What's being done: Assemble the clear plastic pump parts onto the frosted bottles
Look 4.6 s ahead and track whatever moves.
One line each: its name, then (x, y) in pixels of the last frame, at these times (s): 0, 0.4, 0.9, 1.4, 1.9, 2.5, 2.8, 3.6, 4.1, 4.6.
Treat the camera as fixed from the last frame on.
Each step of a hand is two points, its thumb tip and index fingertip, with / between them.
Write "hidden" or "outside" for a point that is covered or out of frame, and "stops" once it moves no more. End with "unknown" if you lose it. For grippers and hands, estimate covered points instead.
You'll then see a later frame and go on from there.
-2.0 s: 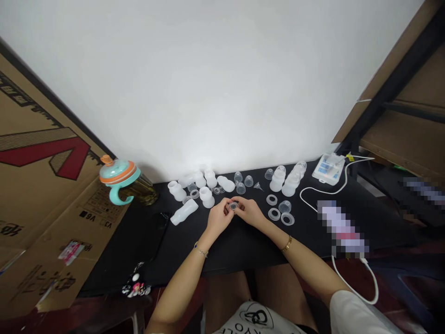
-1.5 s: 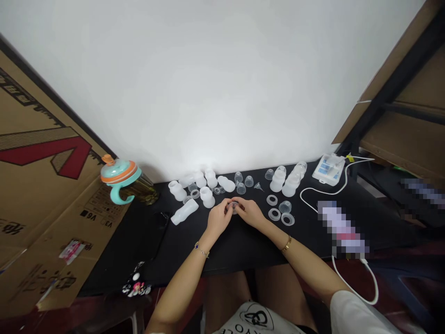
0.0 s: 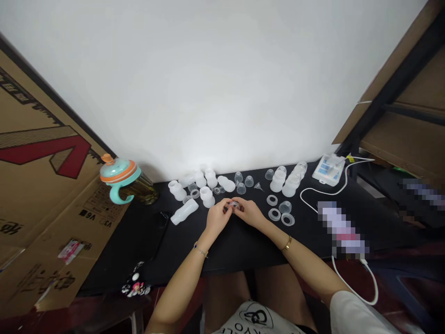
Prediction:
left hand: (231, 206)/(233, 203) (231, 205)/(233, 202) (232, 204)/(233, 204) (232, 204)/(233, 205) (231, 202)/(233, 200) (232, 203)/(233, 199) (232, 207)/(231, 198) (230, 211)/(231, 195) (231, 210)/(232, 194) (231, 206)/(227, 191)
right hand: (233, 209)/(230, 201) (234, 206)/(230, 202) (235, 203)/(230, 204) (234, 204)/(230, 204) (234, 201)/(230, 201) (233, 202)/(233, 192) (232, 205)/(232, 192) (234, 210)/(231, 193) stops

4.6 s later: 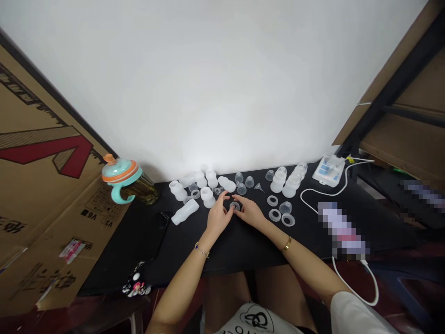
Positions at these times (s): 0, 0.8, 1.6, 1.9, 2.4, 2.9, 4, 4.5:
left hand: (232, 206)/(228, 192) (232, 209)/(230, 211) (232, 218)/(231, 220) (231, 217)/(233, 219) (232, 217)/(233, 219) (232, 218)/(233, 220) (232, 204)/(229, 199) (216, 194)/(200, 184)
right hand: (236, 210)/(231, 196) (234, 210)/(233, 208) (236, 217)/(236, 216) (235, 216)/(235, 213) (236, 216)/(233, 208) (237, 215)/(236, 214) (235, 212)/(231, 205) (234, 213)/(230, 208)

